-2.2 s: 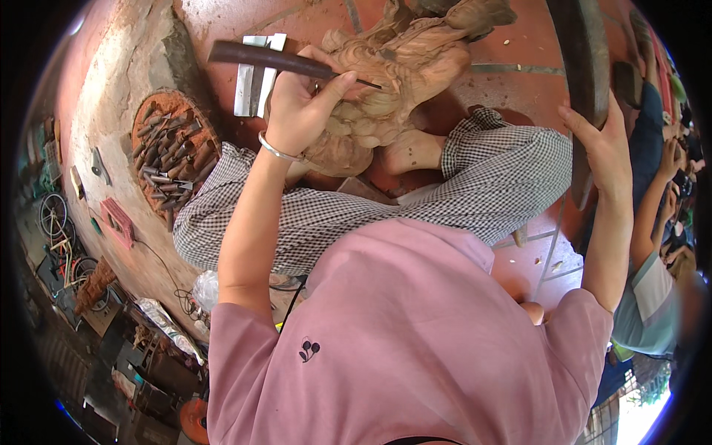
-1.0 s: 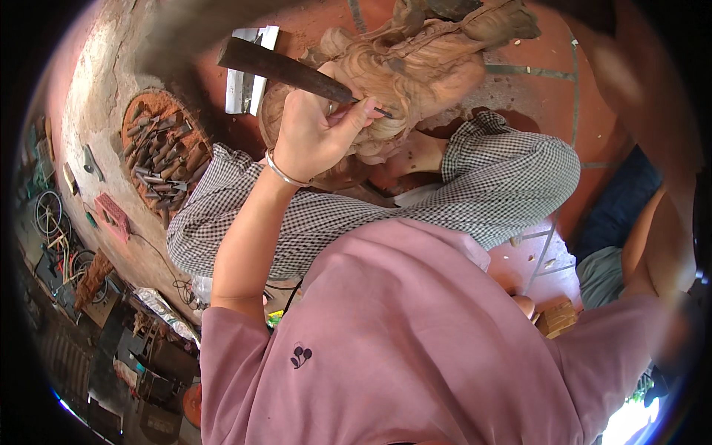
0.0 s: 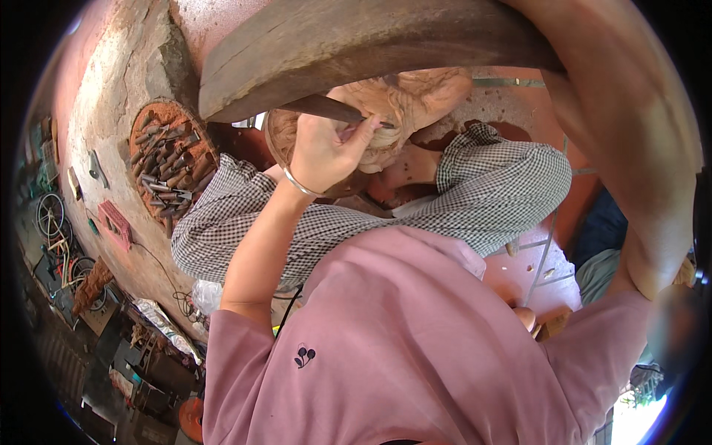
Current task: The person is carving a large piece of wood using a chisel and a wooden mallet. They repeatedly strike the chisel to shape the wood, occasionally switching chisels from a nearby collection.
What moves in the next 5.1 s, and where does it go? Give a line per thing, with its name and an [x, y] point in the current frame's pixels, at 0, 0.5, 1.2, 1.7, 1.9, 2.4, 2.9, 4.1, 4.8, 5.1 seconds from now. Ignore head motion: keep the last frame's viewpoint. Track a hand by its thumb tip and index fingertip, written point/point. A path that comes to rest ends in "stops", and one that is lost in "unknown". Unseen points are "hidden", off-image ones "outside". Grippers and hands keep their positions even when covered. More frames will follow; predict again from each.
chisel with dark wooden handle: [332, 109] [331, 109] [332, 90] [353, 112] [348, 96] [361, 96] [366, 108] [372, 104] [376, 130] [381, 111]
long flat wooden mallet: [384, 42] [366, 59] [384, 25] [409, 72] [395, 54] [442, 55] [430, 72] [474, 76] [459, 91] [423, 74]
left hand: [376, 120]/[359, 121] [363, 115]/[354, 115] [374, 115]/[363, 113] [379, 119]/[370, 121] [376, 114]/[367, 117] [388, 120]/[378, 114] [390, 122]/[380, 115] [393, 120]/[381, 113] [390, 121]/[392, 109] [393, 119]/[380, 118]
right hand: [529, 60]/outside [548, 60]/outside [561, 64]/outside [567, 75]/outside [575, 74]/outside [579, 91]/outside [581, 105]/[585, 18] [590, 129]/[603, 52] [583, 133]/[596, 56] [584, 131]/[597, 55]

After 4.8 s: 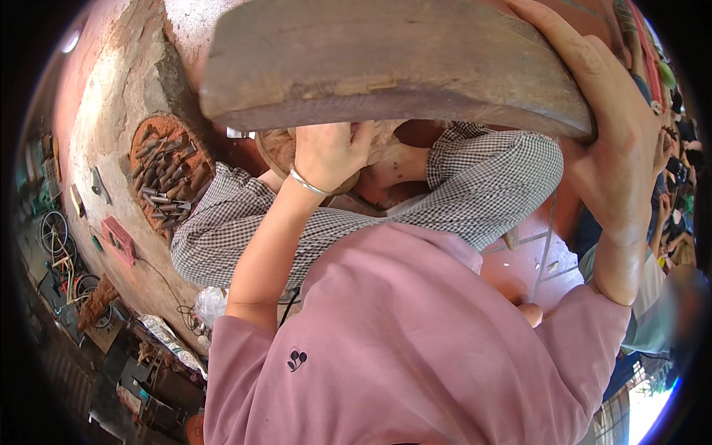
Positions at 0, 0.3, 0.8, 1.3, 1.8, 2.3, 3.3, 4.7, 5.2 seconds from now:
chisel with dark wooden handle: [354, 127] [357, 109] [363, 113] [352, 113] [342, 114] [331, 115] [325, 94] hidden [248, 129]
long flat wooden mallet: [406, 67] [371, 57] [395, 56] [388, 65] [404, 70] [398, 61] [376, 42] [396, 85] [496, 154]
left hand: [366, 117]/[366, 105] [369, 115]/[357, 116] [373, 120]/[357, 121] [369, 121]/[369, 103] [366, 121]/[365, 103] [349, 111]/[344, 105] [366, 113]/[357, 109] [349, 114]/[342, 110] [269, 111]/[266, 106]
right hand: [538, 83]/[525, 2] [539, 82]/[526, 1] [552, 95]/[524, 15] [535, 88]/[499, 1] [547, 96]/[496, 13] [543, 91]/[490, 8] [538, 84]/outside [527, 109]/[483, 34] [480, 162]/[487, 155]

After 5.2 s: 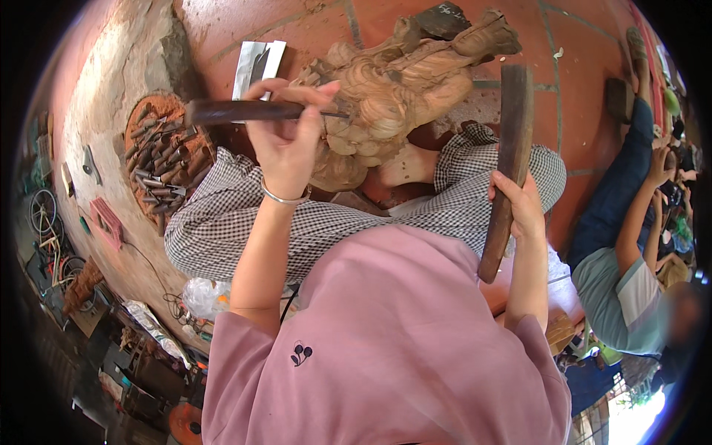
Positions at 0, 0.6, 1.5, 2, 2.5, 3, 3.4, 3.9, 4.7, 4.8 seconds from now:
chisel with dark wooden handle: [270, 111] [457, 139] [462, 125] [463, 130] [452, 132] [466, 139] [466, 124] [463, 133] [478, 140] [474, 137]
long flat wooden mallet: [510, 167] [555, 172] [546, 194] [546, 200] [540, 206] [558, 217] [556, 197] [546, 203] [562, 204] [562, 199]
left hand: [298, 94]/[292, 89] [530, 180]/[507, 159] [540, 137]/[504, 139] [535, 151]/[507, 149] [525, 151]/[499, 151] [537, 151]/[507, 153] [536, 113]/[510, 130] [533, 131]/[505, 142] [555, 167]/[521, 157] [544, 159]/[511, 152]
right hand: [494, 173]/[500, 166] [520, 194]/[536, 178] [516, 214]/[535, 203] [513, 219]/[531, 212] [517, 230]/[533, 217] [515, 229]/[532, 220] [519, 217]/[537, 211] [517, 221]/[529, 217] [520, 217]/[534, 207] [519, 217]/[533, 209]

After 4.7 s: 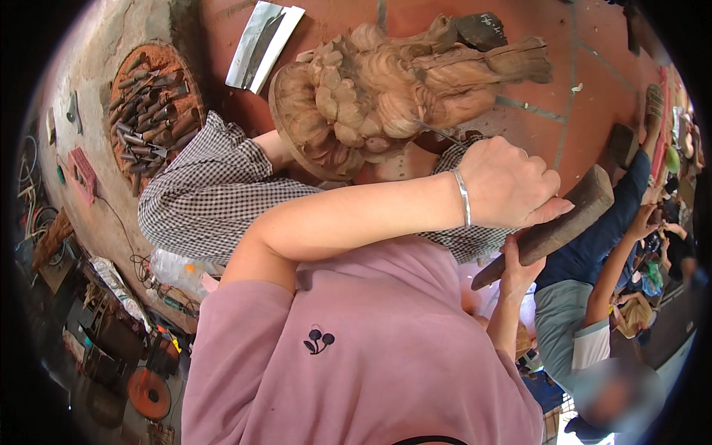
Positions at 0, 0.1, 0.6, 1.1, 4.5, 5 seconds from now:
chisel with dark wooden handle: [489, 161] [486, 157] [469, 166] [365, 46] [374, 43] [350, 42]
long flat wooden mallet: [550, 234] [550, 229] [543, 241] [541, 145] hidden [601, 47]
left hand: [558, 207]/[528, 188] [550, 196]/[518, 180] [532, 218]/[507, 201] outside/[347, 1] [361, 19]/[368, 10] [315, 11]/outside
right hand: [507, 237]/[522, 230] [506, 237]/[521, 232] [494, 243]/[508, 237] [515, 186]/[531, 164] unknown

